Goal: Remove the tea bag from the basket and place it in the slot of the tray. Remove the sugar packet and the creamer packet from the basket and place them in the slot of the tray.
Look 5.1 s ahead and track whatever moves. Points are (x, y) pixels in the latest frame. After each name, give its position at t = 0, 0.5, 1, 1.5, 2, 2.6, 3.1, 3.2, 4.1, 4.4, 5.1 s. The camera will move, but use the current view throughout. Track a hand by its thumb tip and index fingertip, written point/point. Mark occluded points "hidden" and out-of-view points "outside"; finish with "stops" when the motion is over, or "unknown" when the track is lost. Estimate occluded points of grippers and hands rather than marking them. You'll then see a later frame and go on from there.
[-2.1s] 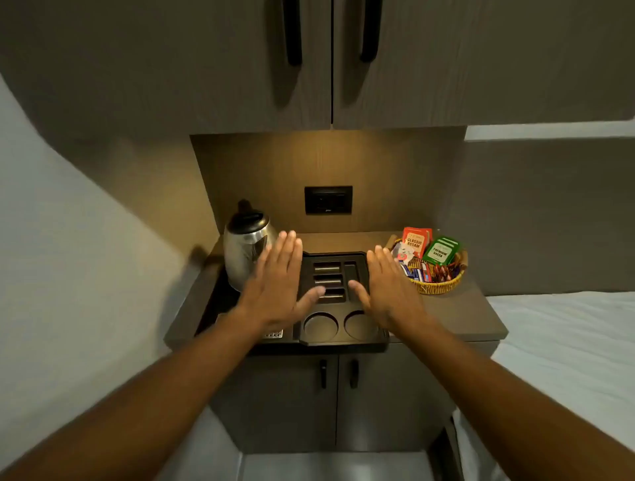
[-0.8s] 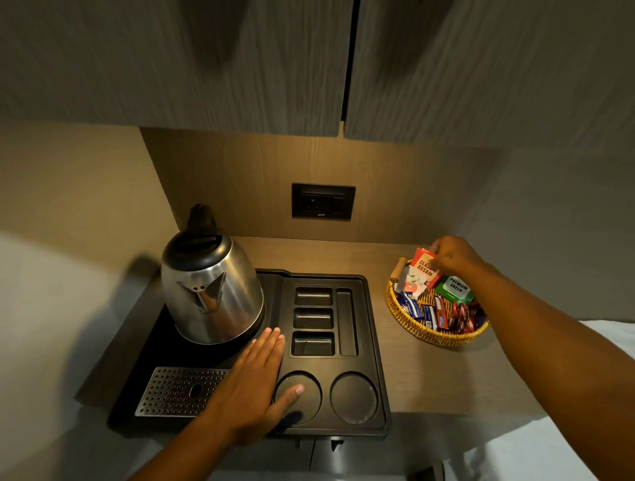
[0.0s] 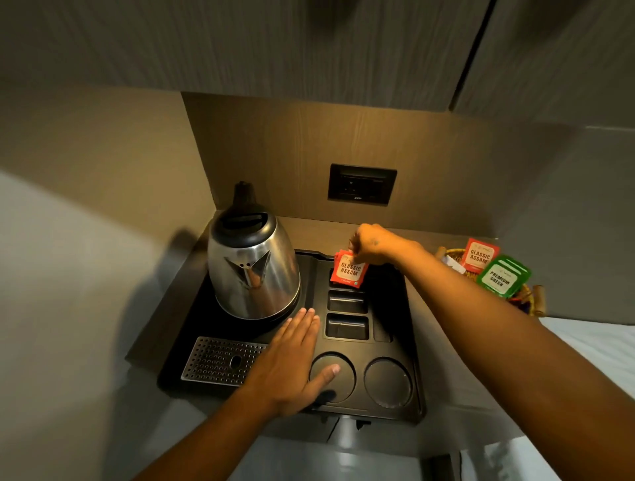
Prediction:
green Premium Green tea bags: (503, 277) (503, 277) (499, 273) (424, 265) (349, 293) stops
blue stick sachets: (449, 298) (449, 298) (449, 298) (449, 298) (449, 298) (438, 292) (439, 291) (439, 292) (353, 325) stops
red stick sachets: (494, 311) (494, 311) (494, 311) (494, 311) (494, 311) (494, 311) (494, 311) (494, 311) (494, 311) (473, 304) (420, 284)
right hand: (353, 261)/(351, 253) (380, 252)/(379, 234) (493, 285)/(515, 276) (433, 264)/(433, 260) (358, 286)/(362, 278) (428, 302)/(447, 302) (426, 295)/(434, 286) (426, 295)/(430, 290) (403, 317)/(380, 300) (471, 303)/(484, 299) (484, 296)/(492, 300)

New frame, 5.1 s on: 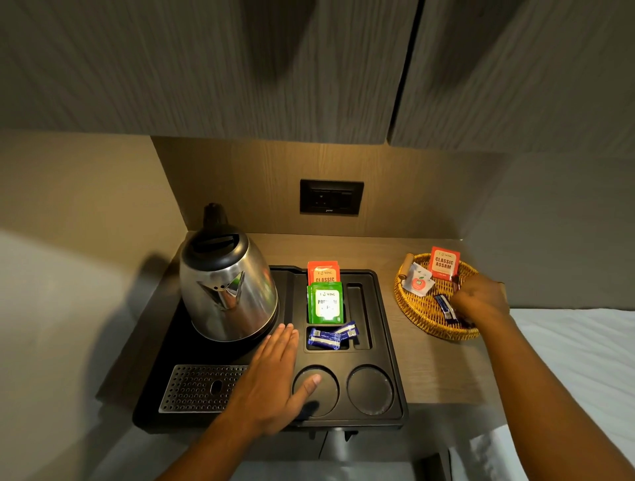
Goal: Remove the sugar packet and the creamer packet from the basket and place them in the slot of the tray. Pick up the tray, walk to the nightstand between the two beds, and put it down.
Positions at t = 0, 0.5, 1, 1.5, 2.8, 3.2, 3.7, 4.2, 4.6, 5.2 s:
red Classic Assam tea bag: (323, 273) (323, 273) (323, 273) (323, 273) (323, 273) (323, 273) (323, 273) (329, 276) (550, 380) hidden
green Premium Green tea bags: (325, 303) (325, 303) (325, 303) (325, 303) (325, 303) (325, 303) (325, 303) (330, 307) (539, 428) hidden
blue stick sachets: (331, 336) (331, 336) (320, 337) (320, 330) (361, 336) (361, 336) (361, 336) (368, 340) outside hidden
red stick sachets: (385, 287) (359, 280) (352, 295) (352, 295) (352, 295) (352, 295) (352, 295) (362, 302) (591, 438) hidden
white sugar packet with red logo: (419, 281) (419, 281) (419, 281) (419, 281) (382, 293) (325, 336) (325, 336) (329, 340) (517, 474) hidden
black plastic tray: (283, 343) (283, 343) (283, 343) (283, 343) (283, 343) (283, 343) (283, 343) (284, 349) (443, 450) hidden
steel electric kettle: (227, 282) (227, 282) (227, 282) (227, 282) (227, 282) (227, 282) (227, 282) (224, 279) (400, 340) hidden
left hand: (317, 375)/(297, 325) (317, 374)/(297, 325) (317, 373)/(297, 324) (318, 374)/(297, 326) (317, 374)/(297, 326) (316, 370)/(295, 324) (178, 338)/(168, 352) (163, 335)/(161, 358) (297, 369)/(293, 402) outside
right hand: (453, 295)/(460, 298) (351, 303)/(358, 299) (319, 341)/(344, 321) (330, 330)/(332, 325) (381, 296)/(382, 293) (341, 318)/(344, 300) (381, 322)/(386, 340) (394, 325)/(392, 345) outside unknown

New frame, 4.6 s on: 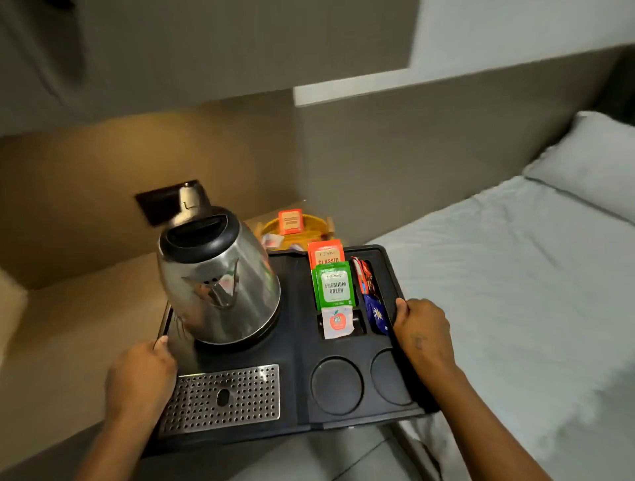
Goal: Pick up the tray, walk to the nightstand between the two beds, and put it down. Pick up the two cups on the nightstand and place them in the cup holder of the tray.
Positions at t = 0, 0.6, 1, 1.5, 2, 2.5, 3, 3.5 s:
red Classic Assam tea bag: (326, 253) outside outside outside outside outside stops
green Premium Green tea bags: (334, 286) outside outside outside outside outside stops
blue stick sachets: (377, 313) outside outside outside outside outside stops
red stick sachets: (364, 277) outside outside outside outside outside stops
white sugar packet with red logo: (337, 321) outside outside outside outside outside stops
black plastic tray: (292, 335) outside outside outside outside outside outside outside
steel electric kettle: (218, 272) outside outside outside outside outside stops
left hand: (160, 340)/(167, 366) outside outside outside outside outside outside outside
right hand: (403, 298)/(404, 320) outside outside outside outside outside outside outside

